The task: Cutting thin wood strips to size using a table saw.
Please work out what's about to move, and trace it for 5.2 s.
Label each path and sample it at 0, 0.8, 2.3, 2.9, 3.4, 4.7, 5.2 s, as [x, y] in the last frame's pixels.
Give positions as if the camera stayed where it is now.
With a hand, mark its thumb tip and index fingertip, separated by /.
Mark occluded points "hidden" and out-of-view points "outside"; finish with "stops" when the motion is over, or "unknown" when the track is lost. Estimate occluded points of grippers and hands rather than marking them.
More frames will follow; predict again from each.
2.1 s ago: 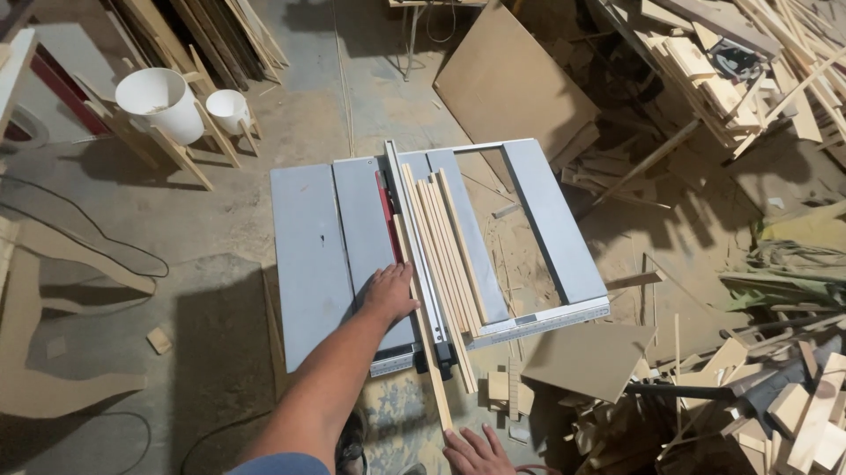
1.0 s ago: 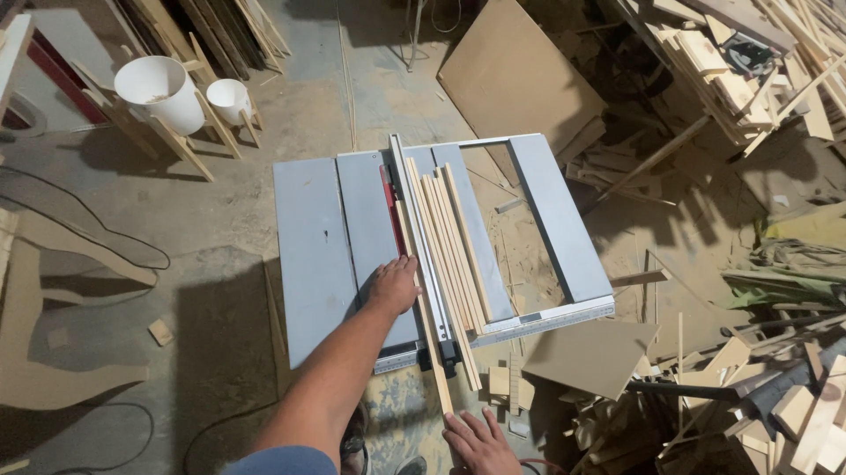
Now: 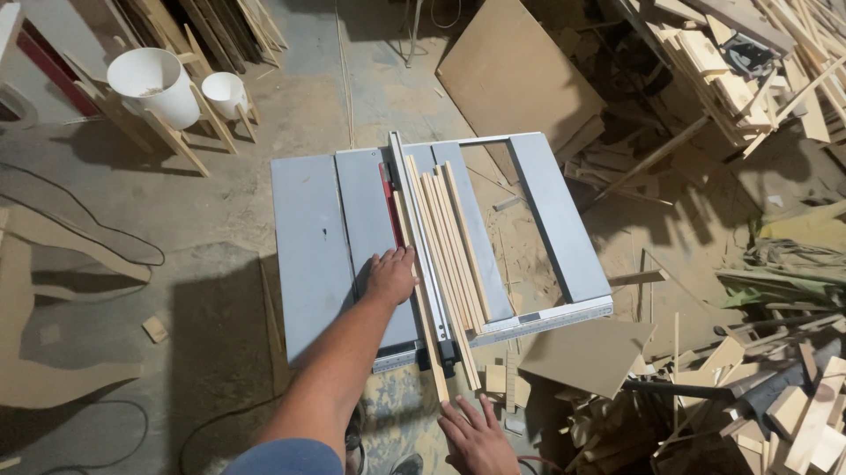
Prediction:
long thin pale wood strip: [419, 294] [418, 286] [415, 274] [413, 268] [412, 265] [410, 251] [407, 247]
left hand: [417, 279]/[410, 247] [416, 271]/[409, 239] [414, 259]/[407, 229] [412, 254]/[406, 224] [413, 257]/[407, 229] [417, 272]/[409, 238] [416, 267]/[408, 234]
right hand: [446, 452]/[438, 418] [446, 441]/[436, 408] [442, 429]/[432, 392] [439, 424]/[430, 384] [437, 418]/[428, 377] [433, 399]/[423, 360] [433, 392]/[421, 353]

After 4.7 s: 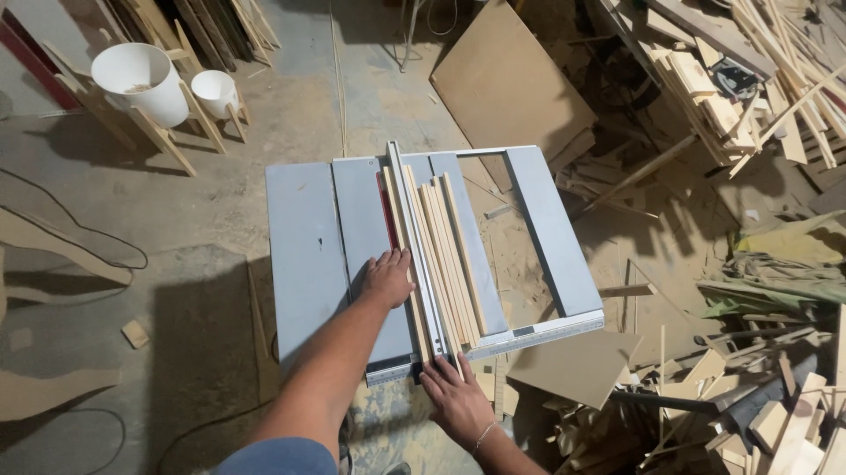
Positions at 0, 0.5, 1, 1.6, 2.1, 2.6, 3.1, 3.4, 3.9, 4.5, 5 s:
long thin pale wood strip: [407, 263] [405, 258] [403, 251] [401, 244] [399, 235] [398, 227] [397, 223] [396, 219] [399, 216] [397, 213] [398, 207]
right hand: [429, 413]/[420, 374] [428, 407]/[417, 366] [425, 399]/[414, 357] [423, 386]/[412, 347] [422, 371]/[411, 336] [421, 365]/[409, 328] [419, 352]/[406, 322] [416, 346]/[406, 319] [420, 336]/[407, 313] [418, 329]/[407, 307] [420, 325]/[406, 304]

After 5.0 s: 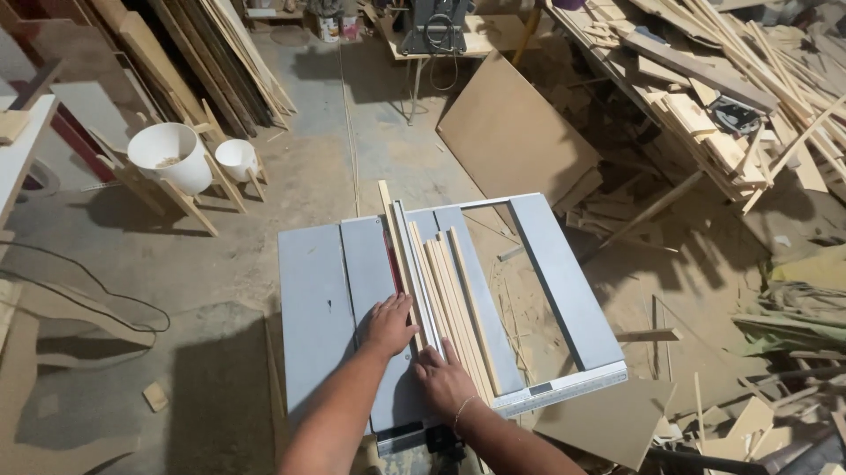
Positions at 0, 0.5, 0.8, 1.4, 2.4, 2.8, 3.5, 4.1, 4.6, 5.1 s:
long thin pale wood strip: [402, 264] [401, 259] [400, 258] [399, 253] [396, 251] [398, 249] [400, 253] [399, 250] [400, 246] [401, 243]
left hand: [418, 326]/[410, 295] [418, 333]/[415, 304] [415, 342]/[417, 312] [408, 364]/[419, 321] [400, 358]/[416, 315] [410, 360]/[416, 310] [425, 363]/[414, 299] [425, 357]/[413, 294] [416, 348]/[410, 303] [411, 341]/[408, 297]
right hand: [427, 385]/[413, 362] [425, 378]/[417, 360] [424, 376]/[417, 359] [420, 372]/[418, 360] [414, 362]/[416, 351] [426, 364]/[419, 353] [448, 391]/[434, 366] [446, 391]/[436, 372] [421, 295]/[426, 283] [384, 217]/[398, 202]

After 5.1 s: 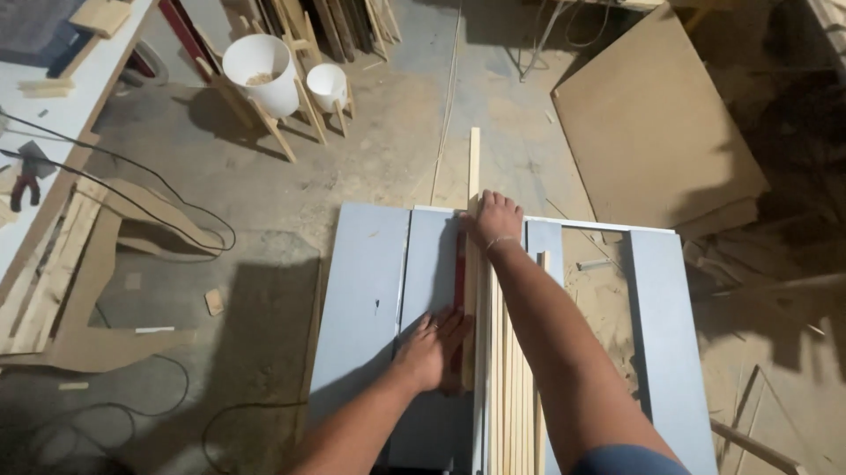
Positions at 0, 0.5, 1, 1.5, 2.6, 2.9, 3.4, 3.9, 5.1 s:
long thin pale wood strip: [472, 256] [472, 250] [472, 242] [472, 236] [471, 224] [471, 221] [472, 217] [473, 212] [473, 198]
left hand: [450, 382]/[461, 327] [459, 389]/[470, 317] [461, 353]/[468, 312] [457, 344]/[463, 307] [466, 322]/[469, 290] [468, 319]/[467, 291] [470, 315]/[469, 286] [472, 306]/[470, 279] [474, 292]/[467, 266]
right hand: [461, 215]/[483, 199] [462, 210]/[481, 203] [462, 205]/[481, 195] [462, 200]/[480, 191] [463, 191]/[481, 183] [458, 198]/[479, 194] [465, 200]/[481, 200] [465, 195]/[479, 196] [458, 195]/[475, 201]

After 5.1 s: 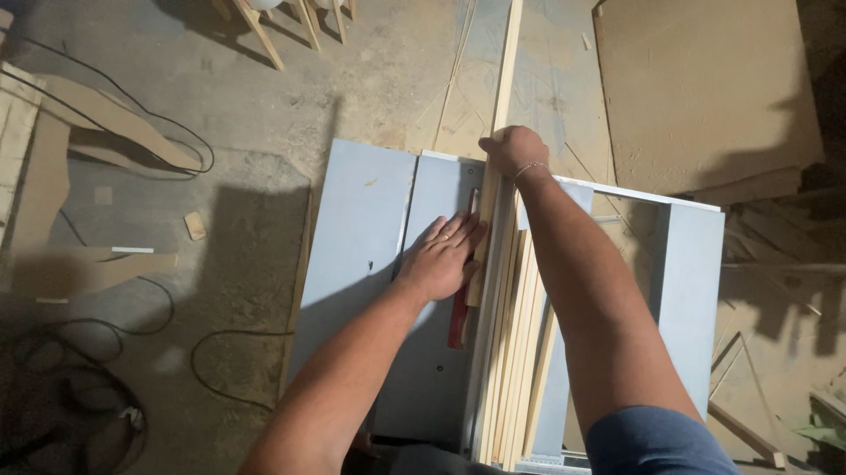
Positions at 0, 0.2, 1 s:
long thin pale wood strip: [496, 149] [497, 146] [500, 128]
left hand: [483, 263]/[478, 231] [481, 260]/[478, 228] [486, 244]/[483, 207]
right hand: [477, 143]/[495, 151] [480, 140]/[496, 149] [484, 121]/[499, 128]

